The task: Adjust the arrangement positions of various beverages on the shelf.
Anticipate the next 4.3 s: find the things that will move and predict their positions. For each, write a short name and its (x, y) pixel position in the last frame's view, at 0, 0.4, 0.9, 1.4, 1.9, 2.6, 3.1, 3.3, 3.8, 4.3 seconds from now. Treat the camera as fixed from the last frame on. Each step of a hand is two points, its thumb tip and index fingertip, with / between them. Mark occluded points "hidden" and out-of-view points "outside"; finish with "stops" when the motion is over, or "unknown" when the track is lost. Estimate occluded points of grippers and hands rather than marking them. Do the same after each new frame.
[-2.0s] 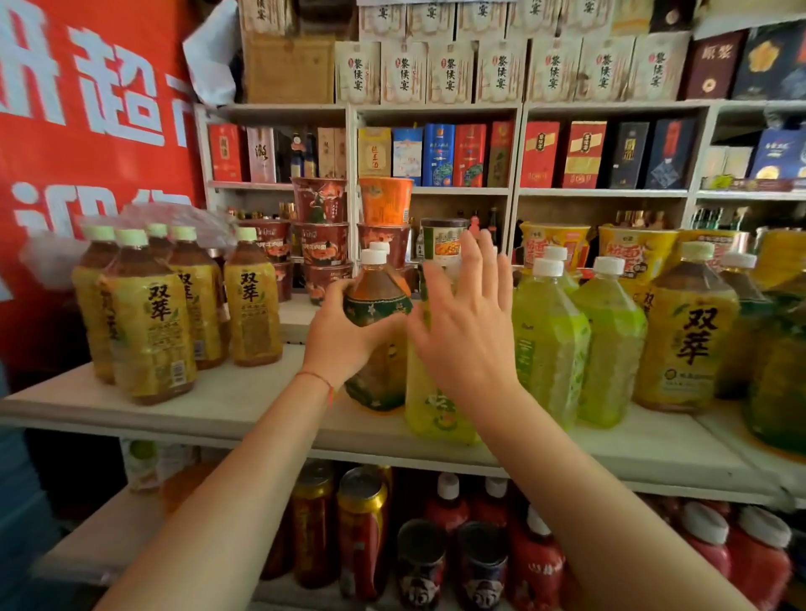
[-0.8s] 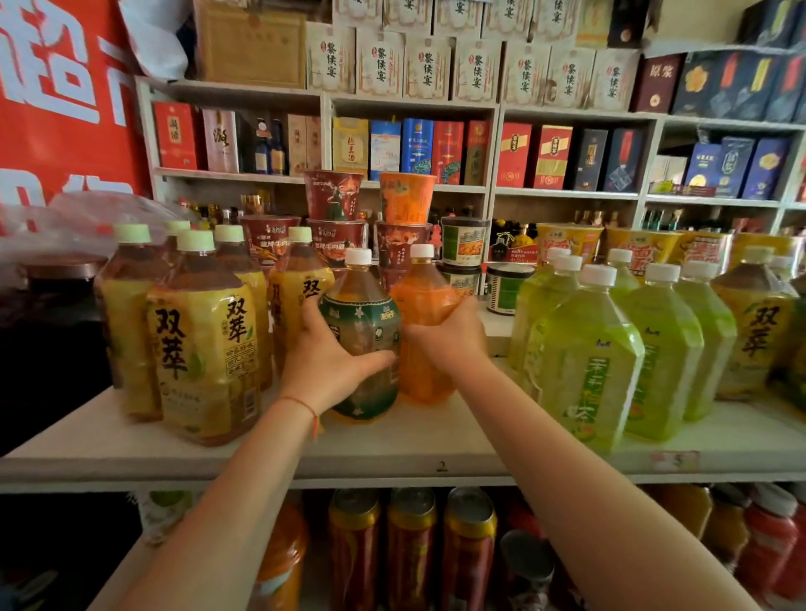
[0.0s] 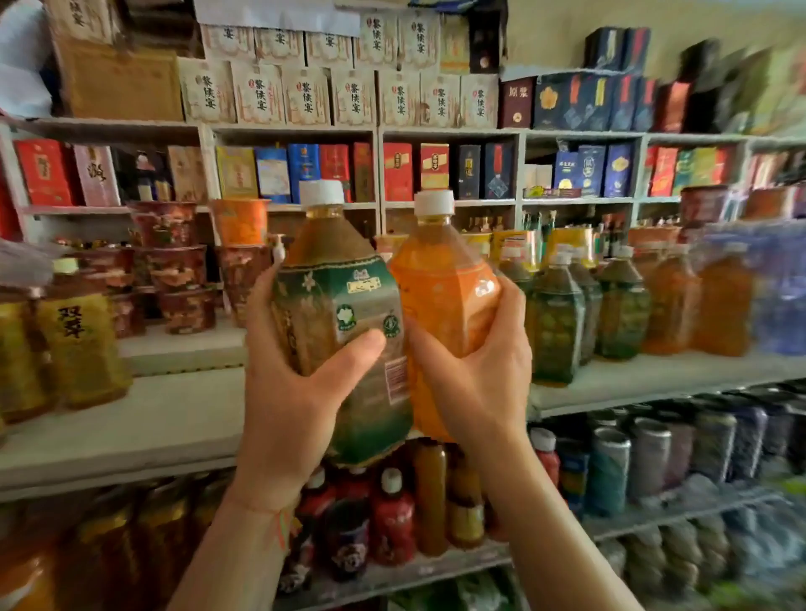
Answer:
dark green label tea bottle: (340, 330) (569, 330) (637, 315) (664, 298) (657, 315) (677, 312) stops
orange drink bottle: (443, 315) (637, 344) (653, 312) (675, 310) (678, 319) (698, 314) (707, 324) (707, 324) hidden hidden
left hand: (382, 339)/(310, 263) (613, 341)/(525, 279) (669, 329)/(604, 272) (701, 301)/(621, 263) (678, 319)/(632, 281) (750, 310)/(739, 308) (573, 294)/(531, 299) (572, 298)/(547, 302) (456, 311)/(433, 279) (453, 317)/(425, 283)
right hand: (404, 318)/(475, 270) (632, 336)/(690, 312) (648, 305)/(669, 289) (693, 301)/(717, 280) (751, 309)/(731, 276) (781, 299)/(755, 286) (695, 325)/(683, 294) (656, 322)/(634, 293) (472, 278)/(470, 247) (455, 304)/(501, 228)

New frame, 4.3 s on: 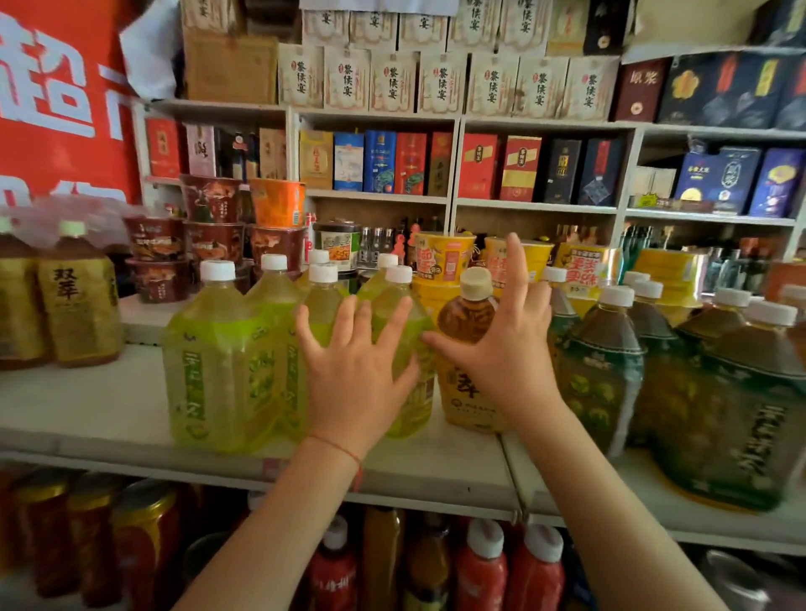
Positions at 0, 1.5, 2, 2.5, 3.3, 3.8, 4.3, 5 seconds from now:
yellow label tea bottle: (474, 353) (68, 314) (123, 311) (173, 291) stops
yellow label tea bottle: hidden outside outside (61, 316) (113, 320) stops
left hand: (421, 349)/(401, 298) outside outside (92, 336)/(42, 276) outside outside outside outside
right hand: (423, 334)/(508, 239) (0, 275)/(80, 244) (73, 313)/(149, 257) (39, 284)/(106, 252) (53, 287)/(54, 232) (16, 258)/(37, 232) (16, 271)/(72, 244) outside

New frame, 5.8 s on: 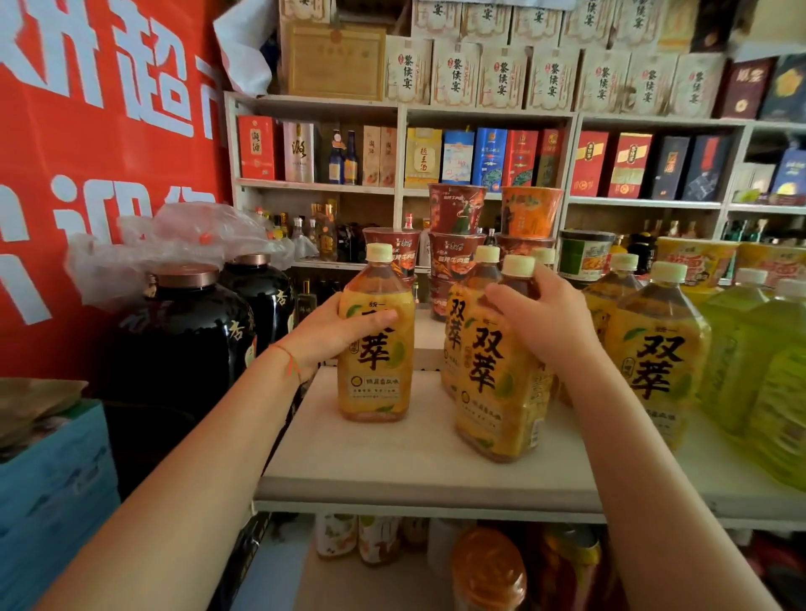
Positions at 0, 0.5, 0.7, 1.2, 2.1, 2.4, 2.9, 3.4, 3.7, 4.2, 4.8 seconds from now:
yellow label tea bottle: (504, 363) (436, 370) (433, 371) (383, 372) (356, 371) stops
yellow label tea bottle: (377, 338) (366, 347) (367, 345) (351, 334) (395, 332) stops
yellow label tea bottle: (471, 315) (471, 315) (471, 315) (471, 315) (478, 319) (484, 333) (500, 348) (489, 344) (486, 343) (473, 337) (471, 316)
yellow label tea bottle: (545, 271) (545, 271) (545, 271) (545, 271) (545, 271) (545, 271) (558, 331) (547, 335) (559, 340) (569, 383) (517, 369)
left hand: (404, 317)/(398, 298) (388, 307)/(393, 302) (363, 291)/(374, 307) (322, 320)/(359, 329) (518, 421)/(504, 431) (519, 401)/(476, 327) (536, 356)/(465, 277) (527, 353)/(458, 281) (534, 349)/(455, 280) (490, 292)/(460, 276) (548, 319)/(520, 262)
right hand: (489, 281)/(499, 284) (440, 295)/(432, 294) (451, 301)/(447, 302) (406, 340)/(398, 321) (472, 306)/(509, 295) (464, 316)/(499, 298) (547, 282)/(544, 245) (525, 301)/(519, 270) (543, 318)/(534, 275) (561, 360)/(603, 230) (539, 376)/(528, 357)

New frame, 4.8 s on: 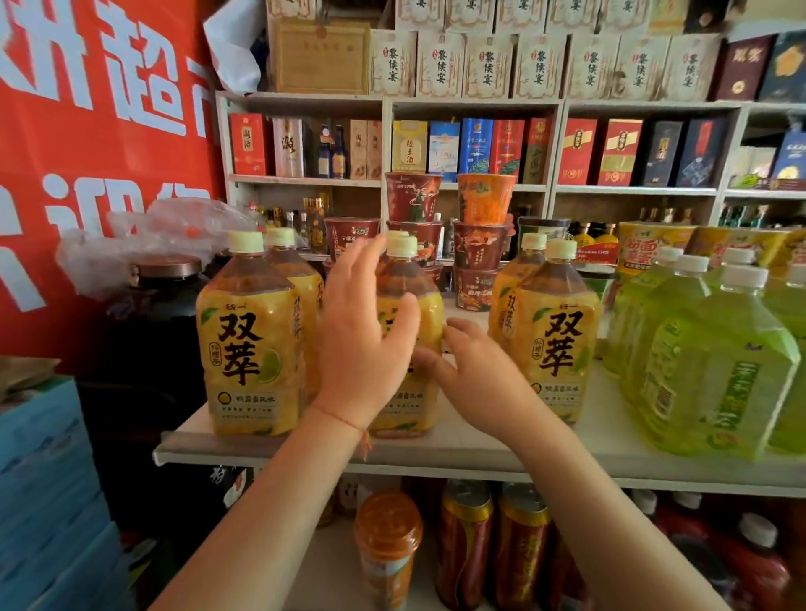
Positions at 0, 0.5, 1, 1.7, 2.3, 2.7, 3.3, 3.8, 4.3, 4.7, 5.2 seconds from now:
yellow label tea bottle: (519, 290) (519, 290) (523, 312) (525, 290) (497, 304) stops
yellow label tea bottle: (554, 335) (529, 332) (483, 330) (528, 345) (521, 342) (527, 341) stops
yellow label tea bottle: (249, 338) (249, 338) (249, 338) (249, 338) (249, 338) (249, 338) (249, 338) (262, 337) (275, 333) (265, 337) (265, 337)
lime green tea bottle: (720, 365) (720, 365) (720, 365) (720, 365) (720, 365) (720, 365) (720, 365) (720, 365) (720, 365) (720, 365) (699, 363)
left hand: (406, 287)/(386, 236) (539, 324)/(518, 276) (535, 323)/(514, 260) (539, 304)/(510, 299) (592, 354)/(510, 313) (520, 326)/(484, 277) (367, 282)/(375, 280) (267, 319)/(193, 290) (268, 316)/(244, 292) (395, 331)/(409, 342) outside/(710, 297)
right hand: (417, 343)/(423, 329) (536, 329)/(556, 330) (525, 314)/(560, 300) (542, 329)/(535, 331) (577, 327)/(539, 327) (597, 304)/(583, 285) (365, 367)/(415, 323) (282, 368)/(305, 328) (269, 374)/(302, 339) (436, 328)/(430, 322) outside

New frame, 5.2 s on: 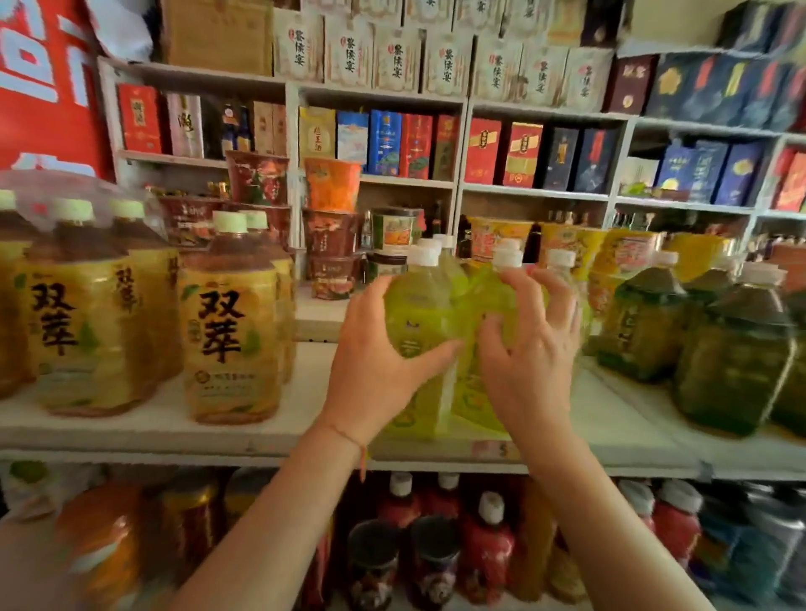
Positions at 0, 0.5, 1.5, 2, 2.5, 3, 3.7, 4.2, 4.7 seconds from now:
lime green tea bottle: (419, 343) (400, 346) (488, 353) (509, 348) (464, 346) (399, 337) (371, 331) stops
lime green tea bottle: (497, 340) (494, 339) (544, 321) stops
lime green tea bottle: (426, 292) (426, 292) (438, 304) (422, 324) (391, 316) (378, 286) (385, 271) stops
lime green tea bottle: (451, 277) (451, 277) (451, 277) (451, 277) (451, 277) (451, 277) (451, 277) (438, 305) (455, 319)
left hand: (463, 341)/(405, 275) (451, 280)/(428, 275) (475, 282)/(504, 274) (476, 295)/(460, 265) (412, 305)/(426, 276) (377, 248)/(403, 259) (408, 295)/(395, 277) (404, 295)/(393, 281) (409, 300)/(392, 280)
right hand: (493, 318)/(503, 276) (452, 336)/(474, 275) (474, 282)/(518, 254) (500, 288)/(529, 281) (460, 288)/(472, 277) (390, 276)/(414, 257) (424, 335)/(426, 292) (410, 268)/(422, 259) (430, 264)/(431, 269)

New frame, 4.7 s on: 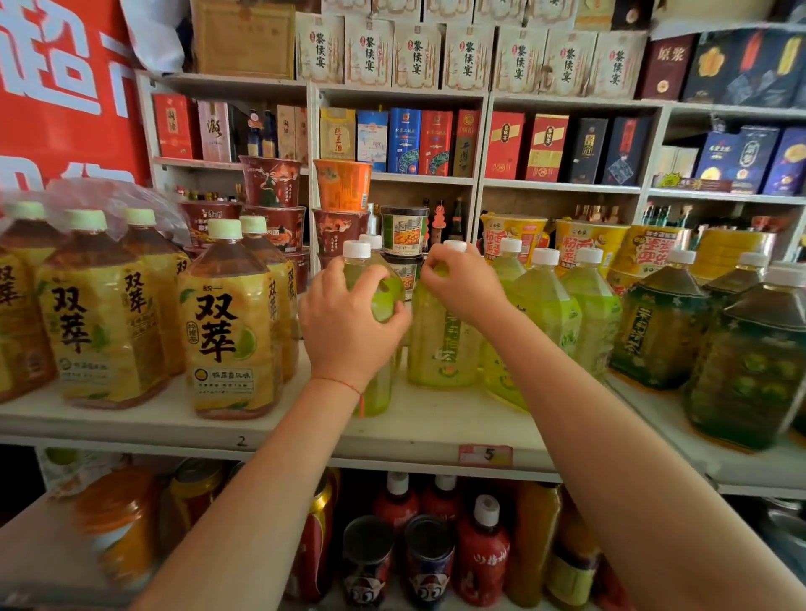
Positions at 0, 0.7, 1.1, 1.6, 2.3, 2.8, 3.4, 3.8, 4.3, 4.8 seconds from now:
lime green tea bottle: (359, 330) (341, 329) stops
lime green tea bottle: (539, 325) (537, 338) (531, 335) (527, 358) (487, 360) (486, 358) (474, 354) (472, 355) (474, 358) (494, 356)
lime green tea bottle: (592, 317) (592, 317) (592, 317) (592, 317) (605, 330) (618, 331) (703, 342) (703, 342) (703, 342) (668, 322)
lime green tea bottle: (506, 271) (506, 271) (506, 271) (506, 271) (506, 271) (506, 271) (552, 317) (554, 323) (633, 359) (725, 379)
lime green tea bottle: (447, 321) (457, 331) (452, 329) (459, 327) hidden hidden hidden hidden hidden (520, 311)
left hand: (395, 303)/(381, 282) (432, 324)/(429, 292) (471, 334)/(476, 281) (473, 296)/(496, 272) (530, 279)/(476, 240) (498, 281)/(485, 251) (503, 306)/(488, 302) (498, 307)/(481, 300) (503, 305)/(481, 285) (670, 325)/(597, 278)
right hand: (423, 266)/(425, 271) (524, 256)/(554, 250) (523, 256)/(538, 266) (520, 266)/(508, 278) (569, 265)/(587, 242) (560, 301)/(564, 264) (516, 292)/(507, 248) (497, 271)/(501, 266) (568, 259)/(579, 271) (647, 251)/(631, 258)

